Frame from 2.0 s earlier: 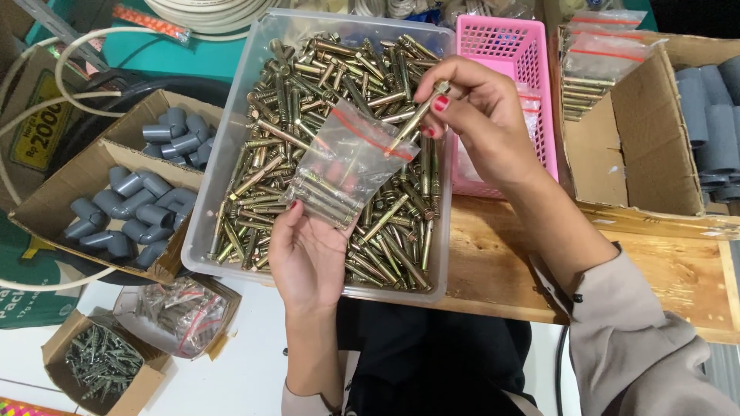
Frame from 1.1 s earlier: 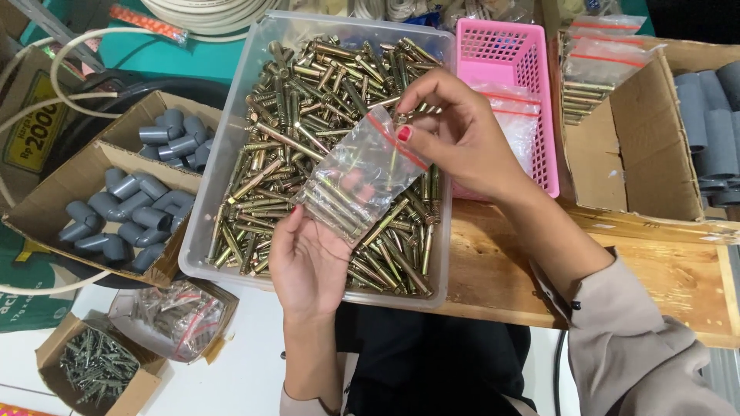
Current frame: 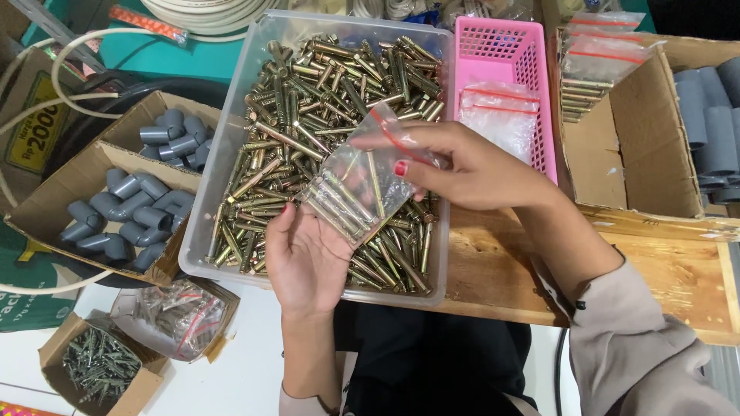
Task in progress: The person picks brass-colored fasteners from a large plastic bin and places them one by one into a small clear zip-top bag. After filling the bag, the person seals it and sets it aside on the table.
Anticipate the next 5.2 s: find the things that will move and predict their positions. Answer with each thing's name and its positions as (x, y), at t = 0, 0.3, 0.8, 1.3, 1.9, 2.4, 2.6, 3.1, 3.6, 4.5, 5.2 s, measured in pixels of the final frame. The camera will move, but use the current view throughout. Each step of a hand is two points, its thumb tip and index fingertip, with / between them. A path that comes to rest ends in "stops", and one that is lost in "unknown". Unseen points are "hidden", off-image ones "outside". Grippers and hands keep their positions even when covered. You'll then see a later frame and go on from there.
clear zip-top bag with red seal: (363, 176) (359, 180) (361, 172) (322, 161) (322, 160) (323, 159) (322, 159) (353, 163) (363, 169) (355, 171) (356, 171)
brass-colored anchor bolt: (376, 185) (373, 184) (354, 188) (313, 183) (314, 182) (314, 180) (314, 181) (336, 185) (346, 188) hidden hidden
brass-colored anchor bolt: hidden hidden hidden hidden hidden hidden hidden (453, 74) (427, 101) (382, 170) (373, 167)
left hand: (293, 205)/(340, 167) (307, 203)/(343, 170) (314, 207)/(343, 169) (280, 210)/(298, 172) (276, 212)/(293, 178) (279, 209)/(294, 184) (279, 209)/(295, 182) (303, 210)/(319, 175) (307, 209)/(325, 183) (309, 210)/(321, 183) (310, 206)/(327, 175)
right hand: (394, 171)/(353, 144) (395, 164)/(351, 135) (400, 149)/(372, 131) (401, 146)/(381, 145) (379, 171)/(374, 148) (380, 171)/(368, 161) (377, 146)/(365, 140) (464, 64)/(492, 33) (429, 94)/(447, 74) (385, 155)/(377, 128) (390, 144)/(376, 142)

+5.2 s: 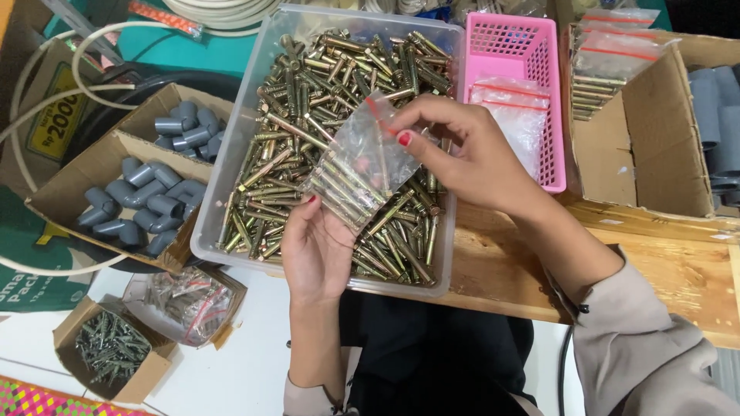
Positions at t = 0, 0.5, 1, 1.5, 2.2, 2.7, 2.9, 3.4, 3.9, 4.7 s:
clear zip-top bag with red seal: (367, 163) (363, 165) (360, 164) (359, 164) (352, 159) (344, 151) (340, 149) (341, 149) (344, 146) (269, 162)
brass-colored anchor bolt: (383, 159) (382, 161) (367, 165) (359, 172) (354, 164) hidden hidden hidden hidden hidden
left hand: (320, 196)/(337, 167) (320, 195)/(333, 186) (323, 198)/(331, 188) (323, 199)/(331, 183) (312, 196)/(329, 181) (300, 197)/(316, 170) (302, 195)/(317, 167) (297, 199)/(319, 201) (298, 198)/(299, 217) (255, 222)/(252, 193)
right hand: (400, 136)/(386, 134) (404, 138)/(409, 158) (401, 143)/(403, 157) (396, 141)/(396, 158) (401, 138)/(391, 106) (355, 214)/(331, 159) (348, 224)/(330, 158) (346, 241)/(313, 180) (352, 262)/(315, 209) (387, 182)/(334, 144)

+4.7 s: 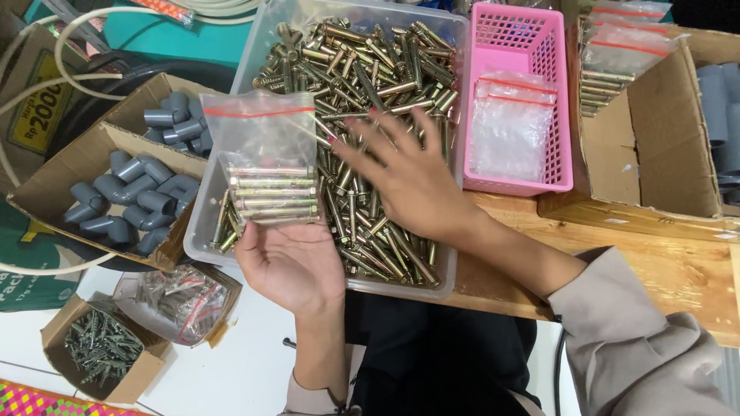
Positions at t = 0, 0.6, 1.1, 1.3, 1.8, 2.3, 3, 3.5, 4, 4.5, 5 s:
clear zip-top bag with red seal: (266, 158) (270, 161) (289, 155) (307, 152) (344, 156) (367, 162) (364, 168) (421, 202) (556, 257) (534, 263) (545, 254)
brass-colored anchor bolt: hidden hidden hidden (374, 152) (426, 101) (415, 150) (381, 161) hidden hidden hidden hidden
left hand: (252, 222)/(248, 191) (241, 214)/(254, 183) (246, 223)/(259, 190) (253, 216)/(269, 186) (280, 209)/(320, 216) (297, 203)/(339, 218) (298, 204)/(333, 170) (404, 238)/(416, 212) (535, 299)/(537, 278) (526, 315)/(501, 254) (528, 303)/(533, 240)
right hand: (388, 180)/(334, 139) (370, 190)/(333, 182) (358, 195)/(347, 190) (382, 154)/(374, 149) (455, 90)/(451, 82) (430, 126)/(439, 105) (412, 153)/(384, 125) (486, 184)/(450, 184) (634, 236)/(613, 230) (571, 234)/(551, 220) (577, 259)/(579, 228)

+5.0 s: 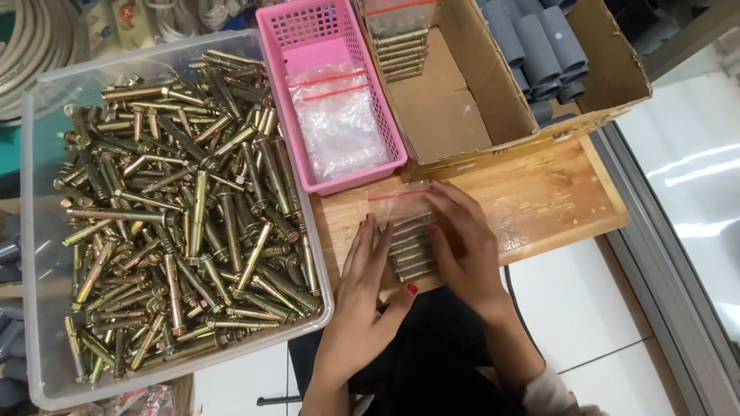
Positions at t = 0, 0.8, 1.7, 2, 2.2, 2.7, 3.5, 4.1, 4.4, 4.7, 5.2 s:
left hand: (412, 287)/(393, 225) (426, 282)/(393, 222) (416, 262)/(383, 211) (416, 259)/(374, 208) (417, 259)/(379, 214) (413, 257)/(378, 216) (420, 266)/(391, 218) stops
right hand: (439, 225)/(425, 197) (431, 274)/(425, 215) (414, 244)/(420, 194) (435, 222)/(421, 196) (431, 228)/(421, 198) (424, 231)/(419, 204) (420, 227)/(409, 204) (422, 228)/(413, 202) (421, 233)/(413, 206) (429, 225)/(420, 208) (422, 231)/(405, 210)

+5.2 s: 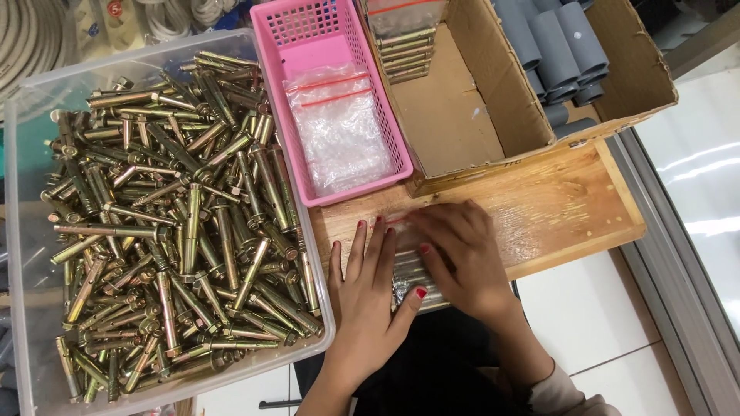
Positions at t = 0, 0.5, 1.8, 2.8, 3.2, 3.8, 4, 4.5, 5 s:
right hand: (425, 244)/(408, 220) (417, 249)/(406, 224) (434, 238)/(427, 223) (423, 248)/(409, 227) (423, 246)/(411, 226) (412, 248)/(400, 224) (410, 249)/(404, 228) (412, 248)/(395, 225) (403, 240)/(395, 228)

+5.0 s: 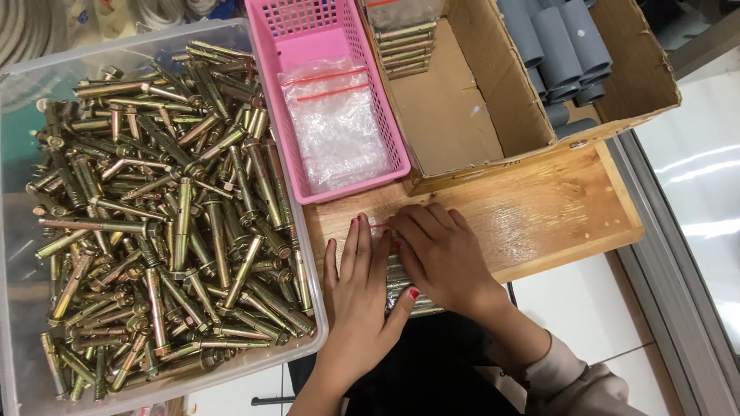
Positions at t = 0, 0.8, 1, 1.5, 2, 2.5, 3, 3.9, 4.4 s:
left hand: (414, 285)/(392, 231) (418, 288)/(391, 239) (417, 287)/(391, 240) (416, 287)/(391, 240) (418, 288)/(389, 245) (419, 288)/(392, 242) (434, 297)/(395, 241) (438, 317)/(401, 248) (412, 288)/(368, 229)
right hand: (399, 239)/(391, 228) (394, 240)/(387, 233) (399, 243)/(379, 228) (399, 246)/(370, 227) (400, 250)/(366, 230) (403, 246)/(378, 229) (419, 240)/(395, 224) (438, 241)/(436, 213) (428, 237)/(425, 237)

